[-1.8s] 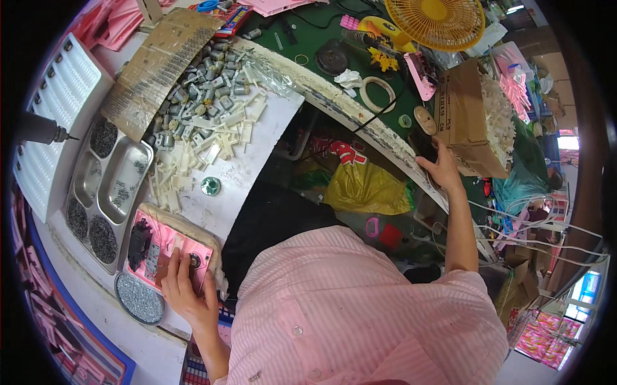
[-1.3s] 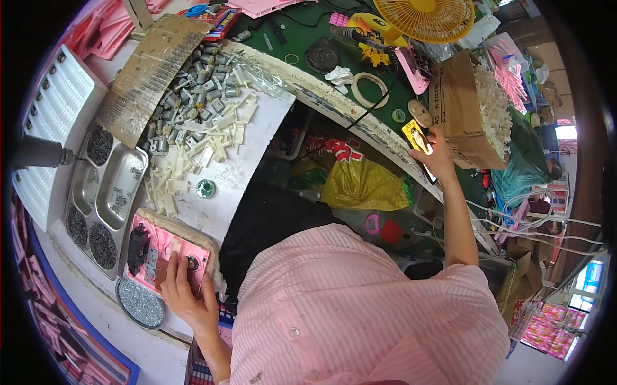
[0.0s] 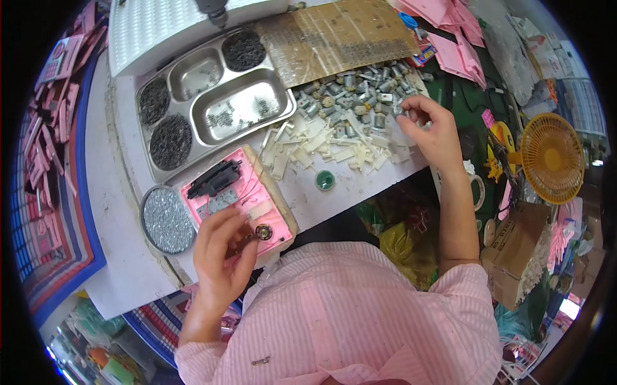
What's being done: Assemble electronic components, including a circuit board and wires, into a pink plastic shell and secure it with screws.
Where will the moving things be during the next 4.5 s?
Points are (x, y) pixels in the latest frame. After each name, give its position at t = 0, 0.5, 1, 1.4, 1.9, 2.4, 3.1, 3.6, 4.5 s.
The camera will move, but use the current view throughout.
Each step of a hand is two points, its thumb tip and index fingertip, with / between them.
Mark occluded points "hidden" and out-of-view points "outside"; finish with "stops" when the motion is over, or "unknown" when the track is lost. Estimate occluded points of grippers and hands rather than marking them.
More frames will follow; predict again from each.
small silver motor with white shaft piece: (402, 110) (299, 191) (349, 130) (342, 170) (320, 191) (294, 215) (285, 231) (276, 233) (296, 213)
left hand: (258, 241)/(249, 212) (290, 211)/(291, 194) (297, 58)/(295, 52) (297, 61)/(289, 57) (251, 223)/(246, 213) (283, 240)/(281, 227) (273, 239)/(260, 233) (268, 243)/(258, 241) (261, 188)/(250, 186)
right hand: (398, 123)/(399, 110) (306, 206)/(296, 173) (350, 148)/(342, 113) (350, 182)/(338, 161) (338, 181)/(322, 165) (299, 230)/(284, 199) (291, 239)/(272, 210) (283, 239)/(272, 226) (305, 216)/(295, 208)

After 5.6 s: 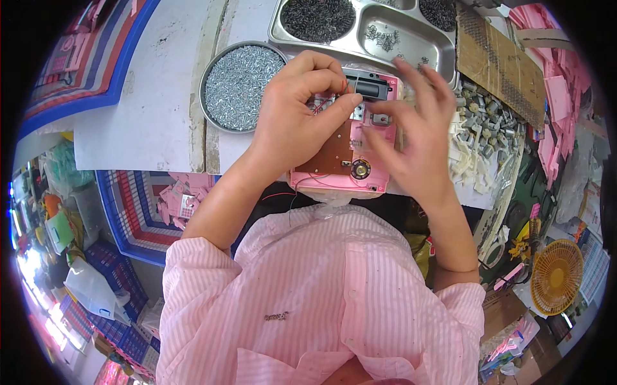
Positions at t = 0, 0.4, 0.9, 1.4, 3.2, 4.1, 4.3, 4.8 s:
black-handled soldering iron: hidden hidden hidden hidden (437, 194) (422, 194) stops
thin red wires: (345, 89) (367, 108) (368, 110) (386, 125) hidden hidden hidden hidden
left hand: (350, 102)/(344, 94) (348, 130)/(351, 109) (337, 118)/(333, 109) (314, 112)/(313, 94) (370, 128)/(371, 119) stops
right hand: (377, 125)/(382, 112) (369, 124)/(373, 115) (372, 123)/(371, 113) (376, 129)/(382, 123) (426, 193)/(442, 184) (406, 188)/(422, 183) (409, 190)/(429, 185) (410, 188)/(430, 182)

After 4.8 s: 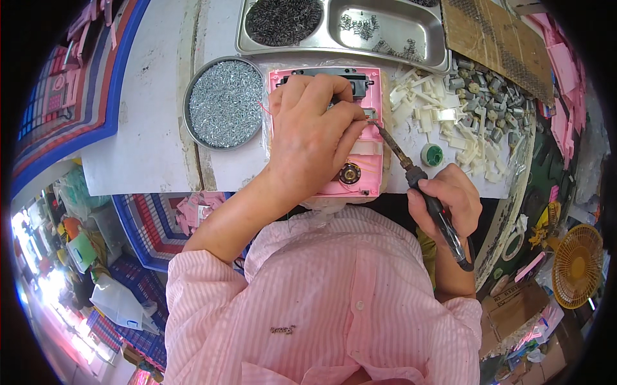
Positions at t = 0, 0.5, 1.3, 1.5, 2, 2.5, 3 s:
black-handled soldering iron: (425, 193) (430, 193) (432, 180) (430, 179) (433, 180) (428, 178) (443, 178)
right hand: (408, 186)/(426, 180) (414, 187)/(434, 181) (416, 175)/(436, 166) (415, 175)/(435, 166) (417, 174)/(437, 165) (414, 173)/(432, 164) (427, 178)/(448, 166)

